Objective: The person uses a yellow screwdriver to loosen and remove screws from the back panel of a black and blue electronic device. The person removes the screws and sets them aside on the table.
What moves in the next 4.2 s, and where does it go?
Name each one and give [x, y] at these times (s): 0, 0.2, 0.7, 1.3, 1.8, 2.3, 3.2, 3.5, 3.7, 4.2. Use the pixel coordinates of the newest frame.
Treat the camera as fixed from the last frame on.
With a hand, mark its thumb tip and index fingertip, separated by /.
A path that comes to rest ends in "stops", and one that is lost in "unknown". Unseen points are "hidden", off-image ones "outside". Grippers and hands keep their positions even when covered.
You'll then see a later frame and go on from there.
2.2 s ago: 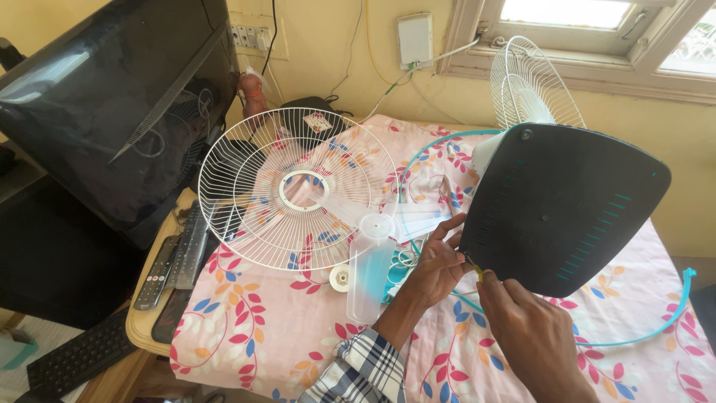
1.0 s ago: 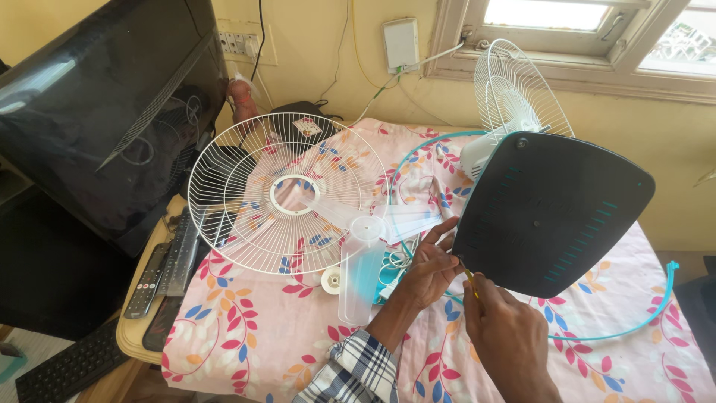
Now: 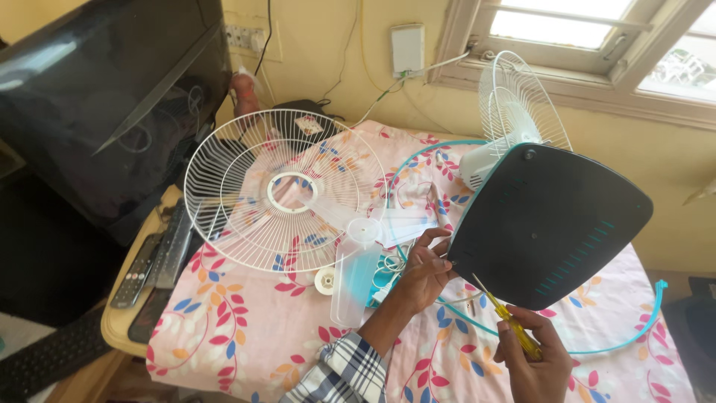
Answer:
yellow screwdriver: [507, 318] [500, 310] [472, 298] [465, 292] [464, 281] [455, 273] [508, 304] [483, 299] [476, 296] [471, 293]
right hand: [502, 324]/[511, 314] [495, 323]/[507, 315] [469, 311]/[480, 301] [464, 306]/[472, 293] [466, 306]/[467, 291] [465, 308]/[459, 281] [510, 310]/[516, 301] [482, 309]/[492, 297] [475, 309]/[483, 294] [469, 306]/[478, 291]

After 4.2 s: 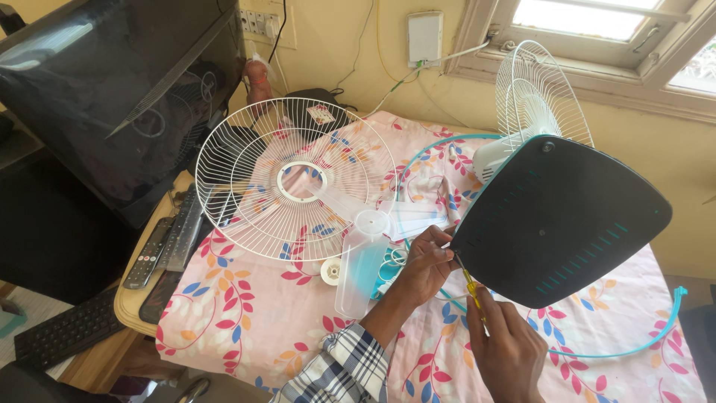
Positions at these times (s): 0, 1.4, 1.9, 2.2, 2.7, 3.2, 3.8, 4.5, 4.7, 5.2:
table fan with black and blue base: [552, 215] [549, 217] [551, 222] [557, 230] [558, 233] [558, 235] [559, 236] [547, 266] [541, 264] [525, 250]
yellow screwdriver: [473, 291] [477, 290] [464, 279] [465, 279] [471, 284] [469, 288] [480, 306] [590, 345] [565, 341] [543, 330]
left hand: [450, 251]/[446, 238] [449, 252]/[445, 241] [451, 255]/[447, 243] [457, 261]/[454, 249] [458, 263]/[454, 250] [458, 265]/[454, 252] [458, 266]/[452, 254] [470, 304]/[478, 263] [462, 300]/[468, 263] [469, 276]/[456, 254]
right hand: [471, 304]/[480, 289] [477, 299]/[489, 289] [466, 301]/[473, 290] [462, 291]/[473, 306] [476, 315]/[483, 291] [466, 301]/[479, 302] [480, 311]/[484, 309] [605, 337]/[603, 330] [593, 324]/[584, 316] [566, 315]/[562, 307]

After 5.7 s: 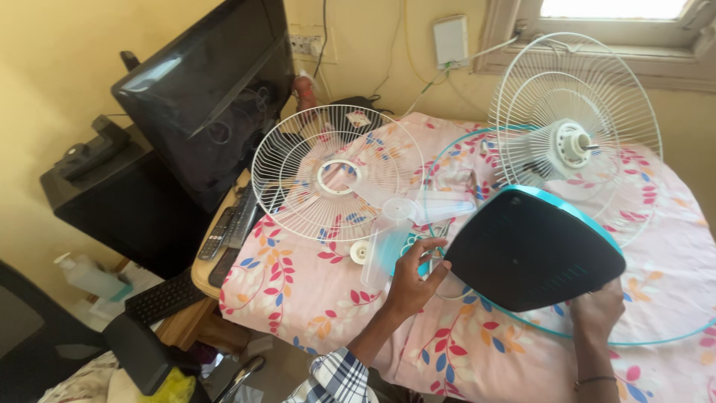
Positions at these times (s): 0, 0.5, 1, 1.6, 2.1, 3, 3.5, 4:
table fan with black and blue base: [537, 225] [539, 224] [537, 224] [537, 222] [509, 212] [530, 166] [525, 160] [503, 170]
left hand: [447, 265]/[443, 242] [435, 257]/[428, 239] [458, 280]/[439, 233] [468, 214]/[472, 217] [433, 203]/[443, 224] [457, 127]/[463, 157] [461, 111]/[463, 142] [448, 150]/[444, 144]
right hand: [576, 273]/[591, 267] [579, 280]/[597, 288] [599, 267]/[613, 268] [614, 228]/[590, 229] [583, 228]/[589, 216] [631, 222]/[671, 207] [635, 215]/[669, 209] [633, 212]/[660, 202]

